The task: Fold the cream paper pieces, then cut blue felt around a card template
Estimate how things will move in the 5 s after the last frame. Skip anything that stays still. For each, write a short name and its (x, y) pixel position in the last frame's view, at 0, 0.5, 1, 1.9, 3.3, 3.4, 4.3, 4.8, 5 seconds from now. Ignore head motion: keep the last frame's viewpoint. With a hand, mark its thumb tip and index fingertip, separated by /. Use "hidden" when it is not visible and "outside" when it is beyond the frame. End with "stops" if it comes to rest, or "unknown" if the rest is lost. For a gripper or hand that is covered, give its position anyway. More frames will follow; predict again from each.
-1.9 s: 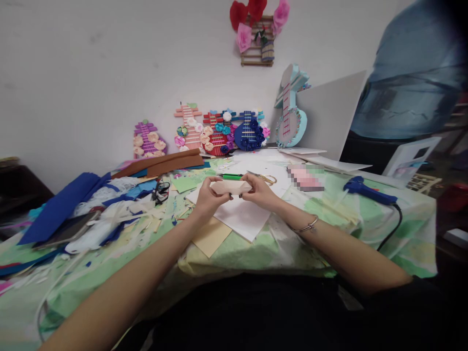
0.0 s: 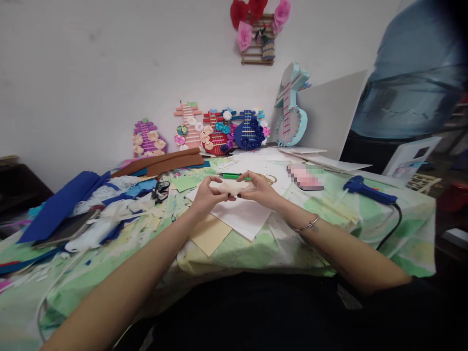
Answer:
left hand: (233, 194)/(222, 183) (231, 194)/(222, 183) (232, 192)/(232, 189) (223, 186)/(223, 182) (233, 189)/(229, 189) (233, 189)/(229, 190) (237, 195)/(235, 193) (236, 193)/(231, 188) (233, 190)/(226, 185)
right hand: (241, 195)/(239, 183) (242, 195)/(240, 182) (239, 198)/(237, 186) (244, 195)/(236, 188) (241, 188)/(244, 185) (241, 187)/(244, 185) (238, 192)/(237, 193) (238, 192)/(237, 192) (241, 188)/(238, 188)

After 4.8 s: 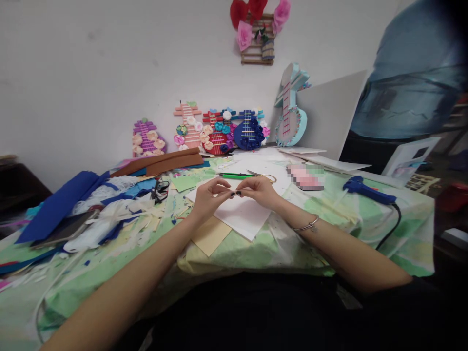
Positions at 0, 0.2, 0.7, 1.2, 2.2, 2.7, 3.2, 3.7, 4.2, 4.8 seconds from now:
left hand: (236, 193)/(231, 188) (233, 190)/(226, 185) (232, 189)/(228, 183) (230, 189)/(226, 189) (232, 190)/(223, 187) (231, 190)/(225, 191) (232, 192)/(217, 188) (235, 195)/(238, 195) (232, 190)/(231, 191) (233, 190)/(231, 188)
right hand: (238, 192)/(236, 192) (241, 188)/(238, 188) (241, 186)/(239, 186) (240, 188)/(238, 186) (241, 188)/(240, 186) (242, 187)/(239, 186) (242, 187)/(239, 187) (237, 194)/(236, 188) (240, 188)/(242, 183) (244, 187)/(240, 180)

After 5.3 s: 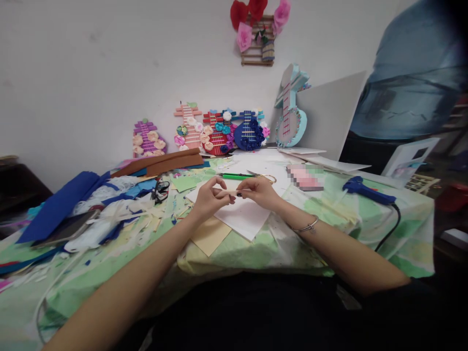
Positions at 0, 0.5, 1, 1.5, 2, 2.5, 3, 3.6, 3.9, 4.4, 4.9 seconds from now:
cream paper piece: (230, 193) (233, 186) (249, 169) (253, 179) hidden hidden hidden hidden hidden hidden hidden
cream paper piece: hidden hidden (248, 188) (248, 188) (248, 188) (236, 191) (227, 189) (227, 185) (228, 188) stops
left hand: (233, 198)/(225, 189) (224, 191)/(220, 183) (217, 193)/(213, 188) (212, 190)/(210, 188) (212, 188)/(211, 186) (223, 195)/(220, 189) (230, 190)/(227, 180) (224, 186)/(220, 185) (226, 188)/(222, 182) (227, 190)/(225, 184) (226, 189)/(227, 185)
right hand: (239, 193)/(238, 193) (242, 187)/(242, 186) (259, 173)/(256, 170) (258, 179)/(255, 177) (253, 188)/(249, 180) (248, 191)/(244, 177) (237, 195)/(232, 178) (240, 181)/(242, 177) (239, 182)/(240, 181) (239, 185)/(239, 184) (240, 186)/(236, 180)

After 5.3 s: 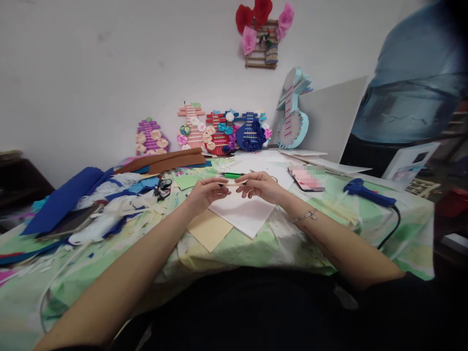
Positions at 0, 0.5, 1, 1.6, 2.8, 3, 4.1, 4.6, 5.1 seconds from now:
left hand: (223, 185)/(227, 182) (220, 178)/(210, 174) (235, 190)/(235, 184) (231, 188)/(222, 180) (221, 179)/(220, 172) (222, 179)/(222, 173) (228, 183)/(226, 181) (232, 185)/(229, 181) (225, 177)/(223, 177)
right hand: (244, 185)/(236, 182) (239, 195)/(230, 191) (240, 184)/(237, 175) (245, 179)/(246, 177) (248, 176)/(250, 172) (247, 176)/(247, 172) (244, 180)/(240, 172) (243, 181)/(239, 172) (249, 171)/(248, 173)

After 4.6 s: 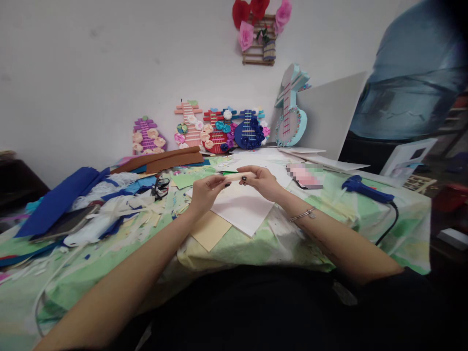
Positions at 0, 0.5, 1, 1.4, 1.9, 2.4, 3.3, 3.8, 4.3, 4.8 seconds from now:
cream paper piece: (234, 177) (233, 174) (232, 174) (232, 175) (233, 176) (233, 177) (232, 178) (232, 181) (234, 194) (232, 189)
left hand: (230, 184)/(227, 180) (224, 176)/(221, 175) (224, 176)/(217, 173) (225, 180)/(217, 176) (224, 180)/(219, 176) (226, 180)/(222, 179) (225, 180)/(220, 176) (228, 184)/(224, 181) (236, 197)/(236, 197) (231, 191)/(232, 188)
right hand: (241, 180)/(238, 171) (247, 170)/(246, 171) (246, 173)/(246, 172) (246, 173)/(247, 172) (246, 174)/(248, 173) (246, 175)/(248, 174) (244, 177)/(240, 170) (241, 183)/(240, 180) (240, 193)/(237, 192) (241, 190)/(235, 191)

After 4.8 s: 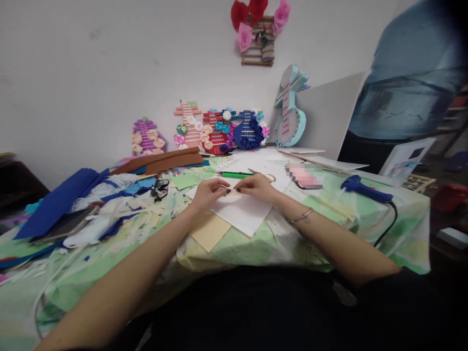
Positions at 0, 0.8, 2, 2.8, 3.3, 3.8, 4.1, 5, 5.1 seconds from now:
cream paper piece: (232, 189) (235, 193) (262, 181) hidden hidden hidden hidden hidden hidden
cream paper piece: (232, 191) (232, 191) (232, 191) (226, 188) (219, 183) (226, 196) (226, 197) (229, 206) (229, 207)
left hand: (230, 191)/(231, 188) (232, 191)/(234, 190) (267, 182)/(265, 178) (219, 196)/(220, 186) (217, 180)/(215, 183) (221, 201)/(222, 199) (221, 202)/(223, 203) (227, 208)/(227, 209) (227, 208)/(227, 208)
right hand: (240, 191)/(234, 191) (263, 176)/(266, 173) unknown

